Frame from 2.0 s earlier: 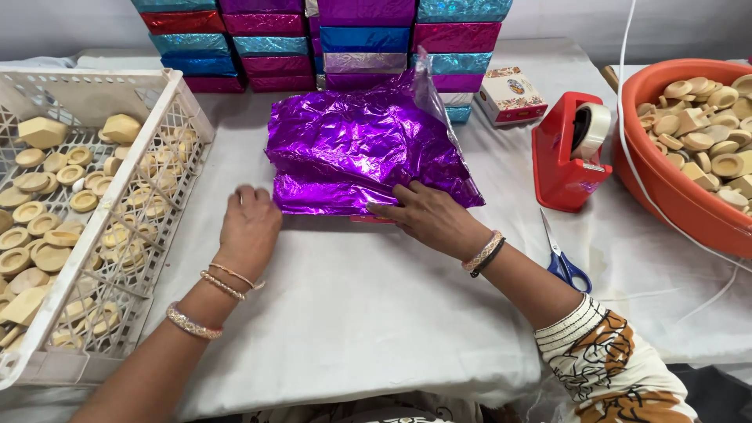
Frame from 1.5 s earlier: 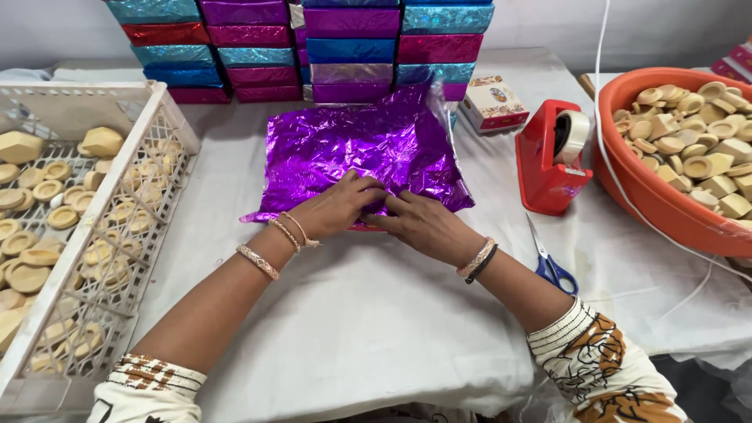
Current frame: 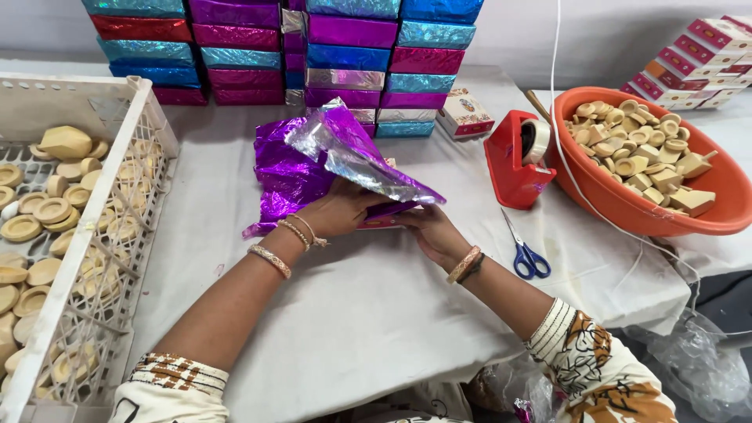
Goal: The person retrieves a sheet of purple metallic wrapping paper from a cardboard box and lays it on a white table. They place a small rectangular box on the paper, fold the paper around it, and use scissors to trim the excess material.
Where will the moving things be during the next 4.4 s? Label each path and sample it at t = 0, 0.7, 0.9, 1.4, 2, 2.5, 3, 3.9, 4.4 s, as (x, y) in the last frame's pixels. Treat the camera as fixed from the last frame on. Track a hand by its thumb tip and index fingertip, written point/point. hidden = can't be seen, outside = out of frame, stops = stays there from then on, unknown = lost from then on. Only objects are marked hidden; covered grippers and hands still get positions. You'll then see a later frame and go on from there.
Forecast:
purple metallic wrapping sheet: (335, 170) (360, 184) (361, 188) (331, 206) (372, 193) (371, 194) (378, 183) (360, 198) (355, 201)
small cream floral box: (383, 221) (448, 228) (499, 218) (365, 176) (419, 171) stops
blue-handled scissors: (522, 249) (522, 249) (522, 249) (522, 249) (522, 249) (522, 249) (542, 247) (533, 225) (522, 237)
left hand: (374, 212)/(397, 193) (379, 231)/(409, 208) (382, 238)/(413, 217) (393, 239)/(414, 220) (390, 239)/(417, 223) (330, 250)/(343, 237) (405, 233)/(399, 216) (451, 254)/(465, 236) (444, 242)/(464, 226)
right hand: (398, 214)/(396, 194) (474, 214)/(463, 200) (532, 226)/(520, 203) (418, 174)/(399, 152) (467, 186)/(467, 171) (512, 270)/(510, 249) (541, 263)/(538, 250) (544, 252)/(524, 215) (540, 259)/(507, 230)

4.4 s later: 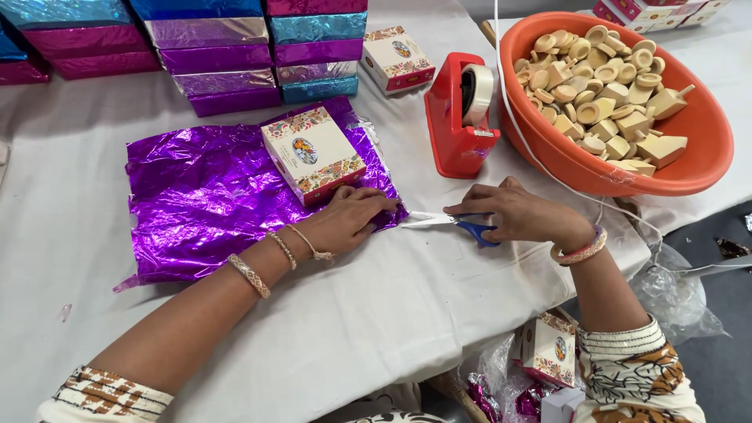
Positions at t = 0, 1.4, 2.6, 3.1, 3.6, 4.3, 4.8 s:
blue-handled scissors: (458, 223) (445, 210) (439, 218) (436, 219) (433, 220) (418, 229) (402, 237)
left hand: (373, 230)/(396, 208) (368, 232)/(408, 218) (377, 230)/(408, 215) (376, 228)/(408, 215) (374, 227)/(410, 213) (388, 230)/(411, 212) (396, 212)/(402, 215)
right hand: (482, 244)/(444, 212) (463, 217)/(432, 205) (453, 228)/(427, 214) (454, 230)/(425, 214) (447, 234)/(421, 216) (434, 238)/(405, 221) (427, 242)/(394, 228)

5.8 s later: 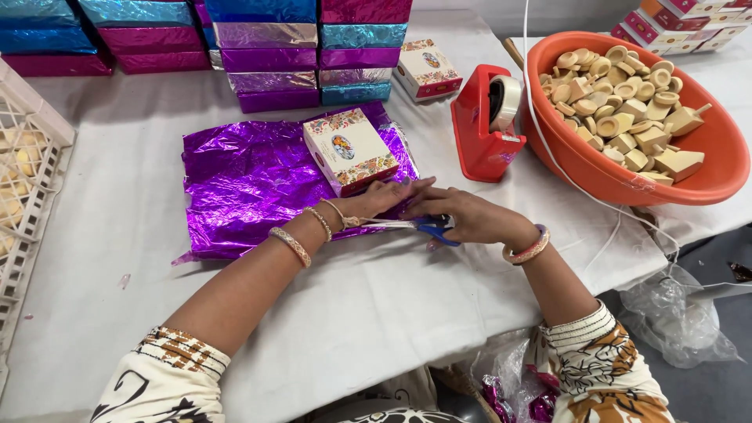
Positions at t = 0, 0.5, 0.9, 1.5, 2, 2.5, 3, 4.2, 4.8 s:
blue-handled scissors: (418, 226) (423, 227) (427, 250) (405, 245) (374, 248) (339, 252) (307, 265) (242, 298) (228, 304)
left hand: (412, 193)/(433, 184) (344, 211)/(370, 209) (333, 221)/(374, 214) (332, 220)/(374, 216) (336, 222)/(374, 215) (334, 225)/(372, 217) (335, 227)/(371, 216) (335, 235)/(375, 224) (336, 237)/(377, 224)
right hand: (431, 252)/(404, 221) (430, 257)/(401, 216) (442, 275)/(430, 242) (424, 271)/(414, 237) (401, 272)/(385, 240) (372, 276)/(353, 245) (348, 279)/(322, 252) (282, 292)/(241, 272) (261, 309)/(213, 284)

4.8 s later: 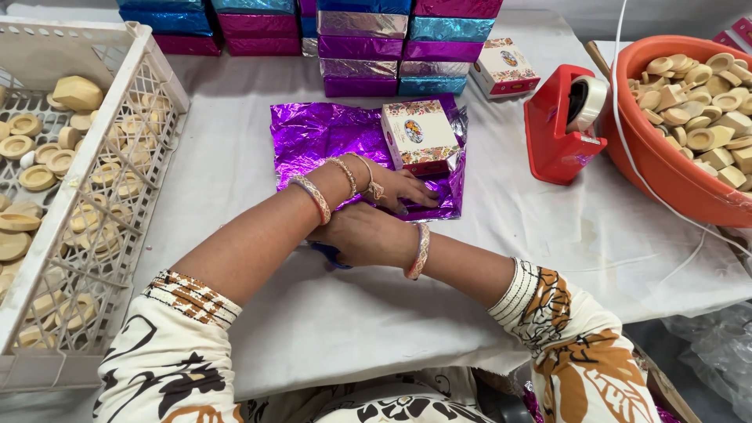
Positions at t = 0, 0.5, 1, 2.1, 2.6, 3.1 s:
blue-handled scissors: (322, 249) (443, 250) (548, 201) (573, 215) stops
purple and silver foil piece: hidden hidden hidden (463, 154) (461, 172) (466, 196)
left hand: (399, 216)/(439, 208) (402, 228)/(437, 207) (409, 214)/(437, 198) (424, 177)/(432, 159) (414, 171)/(446, 148) (415, 174)/(452, 152)
right hand: (332, 268)/(295, 239) (427, 279)/(411, 234) (541, 213)/(544, 194) (475, 170)/(478, 160) (489, 181)/(494, 146) (555, 212)/(565, 183)

